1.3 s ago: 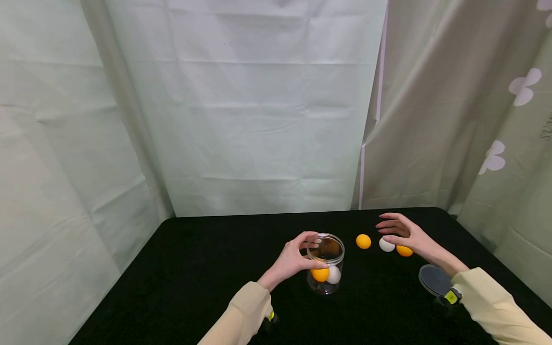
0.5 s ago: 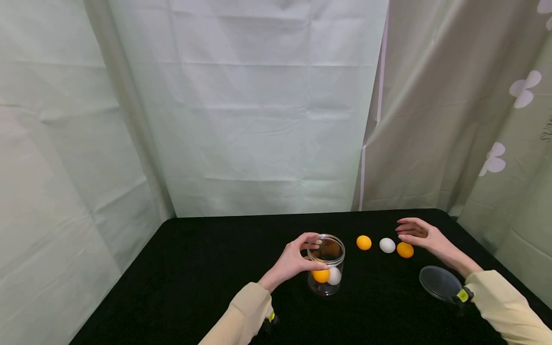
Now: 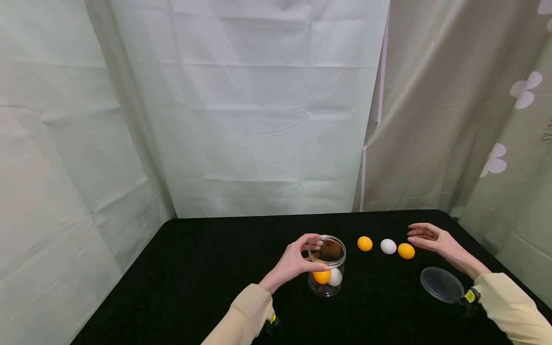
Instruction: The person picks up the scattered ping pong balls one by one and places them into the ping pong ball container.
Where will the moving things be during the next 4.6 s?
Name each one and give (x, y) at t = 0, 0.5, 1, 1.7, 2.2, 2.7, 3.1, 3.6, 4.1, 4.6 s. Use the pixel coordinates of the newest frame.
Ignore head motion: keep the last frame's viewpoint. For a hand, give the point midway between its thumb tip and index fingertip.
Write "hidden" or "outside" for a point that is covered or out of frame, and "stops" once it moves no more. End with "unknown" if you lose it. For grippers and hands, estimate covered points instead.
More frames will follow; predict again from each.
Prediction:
orange ping pong ball: (406, 251) (406, 251) (406, 251) (406, 250) (405, 250) (407, 249) (407, 245) (394, 240) (384, 238) (374, 235)
right hand: (404, 232) (407, 239) (402, 243) (398, 247) (397, 249) (400, 248) (399, 244) (386, 240) (376, 237) (365, 234)

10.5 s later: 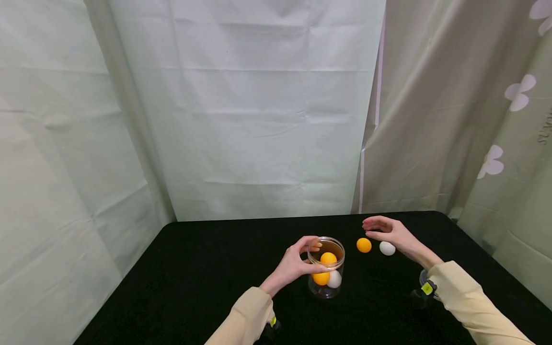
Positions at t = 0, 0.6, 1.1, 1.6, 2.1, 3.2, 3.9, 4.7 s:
right hand: (359, 227) (375, 229) (383, 235) (383, 237) (381, 240) (373, 245) (373, 244) (372, 238)

